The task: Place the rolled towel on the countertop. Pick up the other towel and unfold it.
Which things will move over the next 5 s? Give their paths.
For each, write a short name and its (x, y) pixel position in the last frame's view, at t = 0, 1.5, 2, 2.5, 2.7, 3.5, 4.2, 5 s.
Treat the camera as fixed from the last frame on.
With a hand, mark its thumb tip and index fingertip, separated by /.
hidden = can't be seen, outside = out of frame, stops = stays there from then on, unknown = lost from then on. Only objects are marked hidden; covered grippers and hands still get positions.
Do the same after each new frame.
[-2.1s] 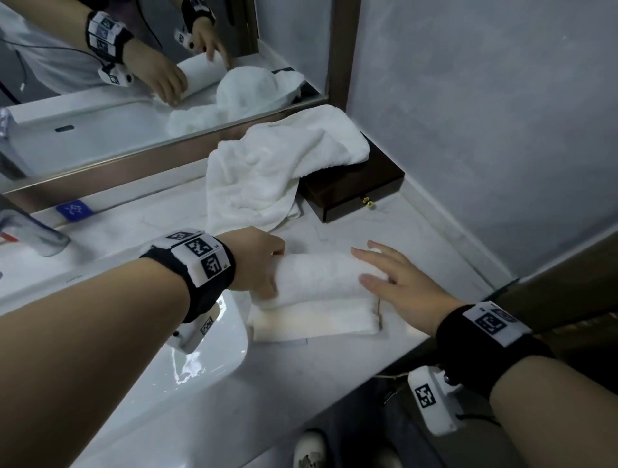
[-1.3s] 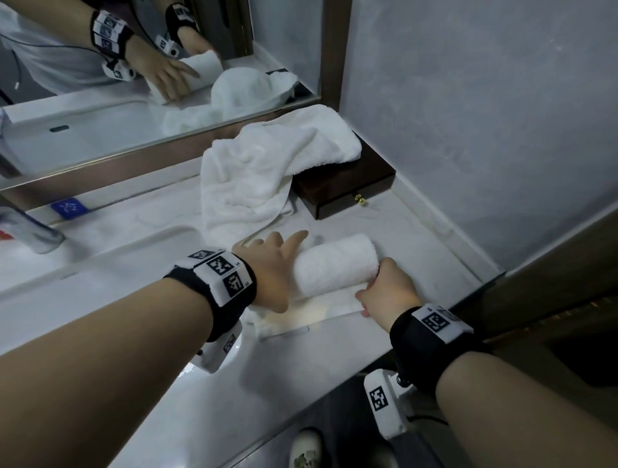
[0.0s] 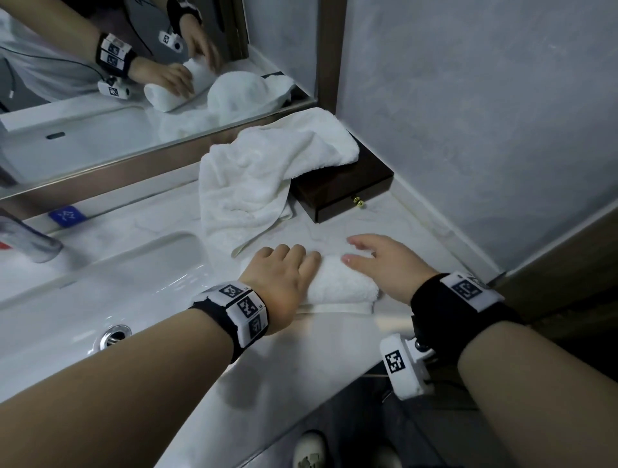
white rolled towel: (323, 282) (329, 302) (373, 268) (406, 230) (407, 221) (400, 212) (395, 194) hidden
white hand towel: (266, 171) (266, 171) (266, 171) (266, 171) (266, 171) (268, 141) (303, 190) (425, 257)
left hand: (304, 304)/(312, 253) (289, 321)/(304, 282) (334, 268)/(335, 234) (306, 193)/(317, 168) (304, 184)/(317, 151) (300, 161)/(311, 140) (299, 142)/(301, 138) (456, 189)/(407, 201)
right hand: (345, 254)/(346, 239) (347, 330)/(342, 283) (388, 300)/(385, 241) (413, 257)/(424, 205) (413, 248)/(428, 197) (397, 241)/(426, 201) (376, 221)/(398, 172) (500, 185)/(493, 193)

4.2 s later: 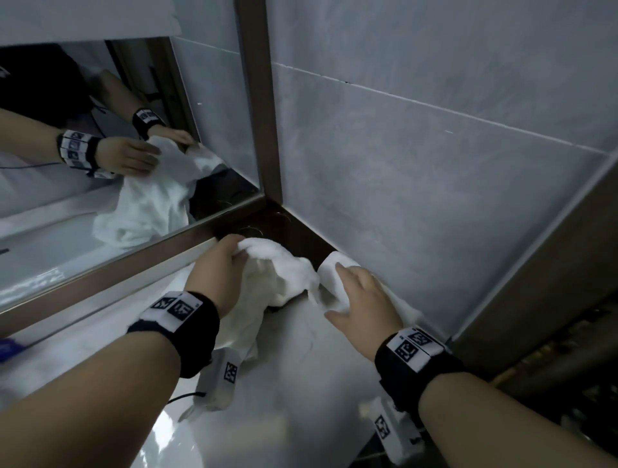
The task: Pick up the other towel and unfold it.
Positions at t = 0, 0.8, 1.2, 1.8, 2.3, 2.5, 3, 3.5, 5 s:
white rolled towel: (340, 278) hidden hidden (368, 303) stops
white hand towel: (256, 285) (368, 380) outside hidden hidden hidden hidden hidden hidden
left hand: (244, 249)/(247, 243) (361, 311)/(330, 317) (438, 371)/(460, 361) outside outside outside outside unknown
right hand: (325, 309)/(337, 261) (399, 297)/(395, 304) (460, 349)/(509, 388) unknown

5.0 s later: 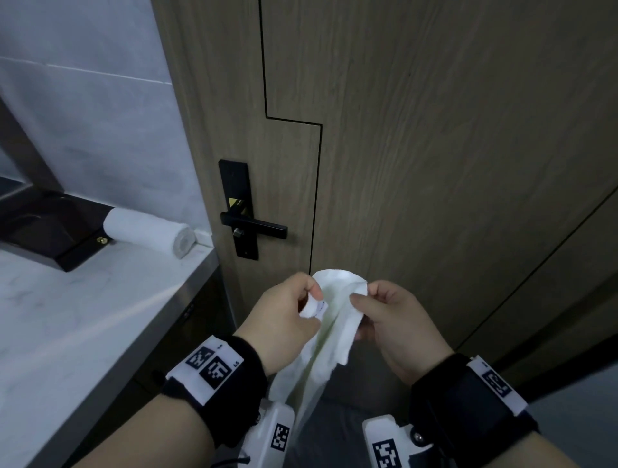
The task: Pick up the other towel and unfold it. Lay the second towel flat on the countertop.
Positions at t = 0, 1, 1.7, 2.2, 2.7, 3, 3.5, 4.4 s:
white hand towel: (323, 343) (322, 376) (281, 361) (269, 357) (240, 358) (211, 348) (165, 350) (78, 307)
left hand: (319, 316)/(322, 301) (318, 328)/(330, 335) (240, 324)/(241, 324) (210, 326)/(214, 326) (179, 322)/(182, 323) (146, 310)/(156, 298) (96, 323)/(94, 326) (0, 290)/outside
right hand: (352, 296)/(347, 303) (360, 300)/(348, 307) (357, 310)/(337, 317) (321, 293)/(309, 297) (289, 302)/(297, 297) (270, 288)/(274, 269) (224, 281)/(222, 281) (130, 234)/(128, 231)

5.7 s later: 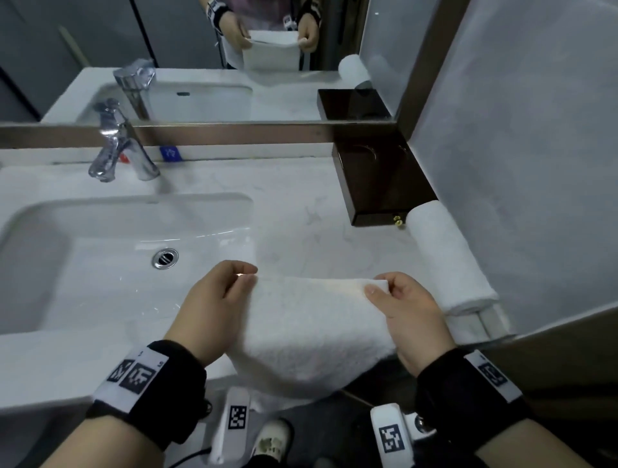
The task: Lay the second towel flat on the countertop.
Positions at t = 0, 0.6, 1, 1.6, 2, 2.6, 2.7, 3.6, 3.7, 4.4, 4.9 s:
white hand towel: (311, 333) (307, 314) (305, 313) (301, 312) (302, 317) (303, 320) (304, 320) (307, 314) (307, 314) (306, 321) (307, 322)
left hand: (249, 273)/(254, 275) (253, 254)/(252, 261) (257, 254)/(256, 260) (250, 253)/(253, 253) (243, 256)/(242, 256) (260, 261)/(252, 256) (260, 263)/(253, 259) (254, 262)/(258, 255) (253, 263)/(254, 255) (259, 261)/(254, 266) (262, 268)/(262, 263)
right hand: (368, 287)/(369, 287) (353, 253)/(353, 252) (343, 253)/(346, 251) (334, 242)/(340, 248) (337, 254)/(341, 249) (336, 256)/(343, 251) (338, 257)/(342, 250) (352, 261)/(340, 256) (355, 259)/(341, 258) (344, 268)/(353, 273) (338, 268)/(342, 255)

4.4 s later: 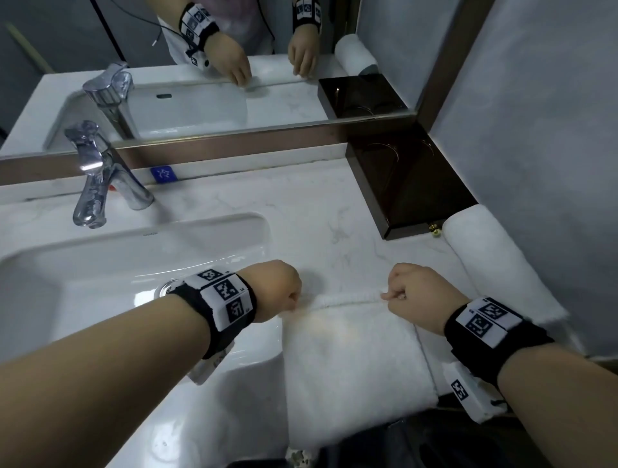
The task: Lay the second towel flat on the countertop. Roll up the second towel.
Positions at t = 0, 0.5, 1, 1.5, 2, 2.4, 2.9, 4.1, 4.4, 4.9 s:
white hand towel: (355, 367) (354, 365) (356, 367) (356, 372) (358, 377) (358, 374) (358, 351) (358, 357) stops
left hand: (288, 298)/(284, 305) (293, 306)/(291, 300) (292, 322)/(295, 312) (285, 324)/(298, 325) (295, 328)/(298, 316) (304, 346)/(305, 329) (297, 298)/(301, 286) (309, 299)/(307, 307) (309, 301)/(304, 286) (312, 314)/(310, 294)
right hand: (386, 296)/(402, 306) (379, 296)/(380, 280) (393, 306)/(389, 300) (408, 312)/(388, 311) (387, 313)/(396, 322) (395, 329)/(392, 320) (393, 287)/(388, 283) (385, 289)/(401, 296) (387, 289)/(388, 281) (391, 299)/(385, 292)

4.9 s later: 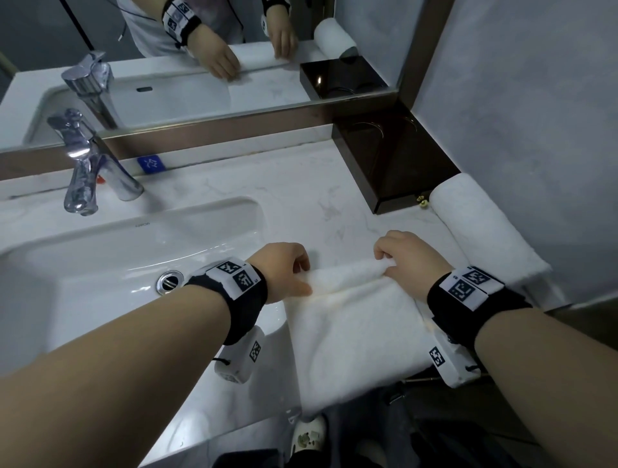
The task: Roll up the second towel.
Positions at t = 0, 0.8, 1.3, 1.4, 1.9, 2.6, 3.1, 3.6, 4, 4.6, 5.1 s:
white hand towel: (355, 326) (360, 339) (357, 338) (356, 339) (357, 339) (359, 342) (359, 330) (355, 311) (350, 306) (351, 308) (354, 310)
left hand: (310, 287)/(307, 269) (307, 305)/(325, 300) (293, 304)/(306, 296) (290, 311)/(298, 304) (298, 296)/(296, 324) (305, 318)/(305, 327) (309, 301)/(303, 284) (293, 274)/(292, 259) (295, 260)/(290, 245) (286, 260)/(290, 251) (288, 268)/(294, 250)
right hand: (385, 268)/(379, 261) (383, 287)/(397, 294) (369, 286)/(371, 272) (369, 286)/(367, 273) (370, 290)/(372, 282) (377, 300)/(373, 284) (379, 287)/(374, 272) (371, 262)/(368, 245) (365, 249)/(362, 233) (375, 252)/(370, 241) (393, 250)/(375, 235)

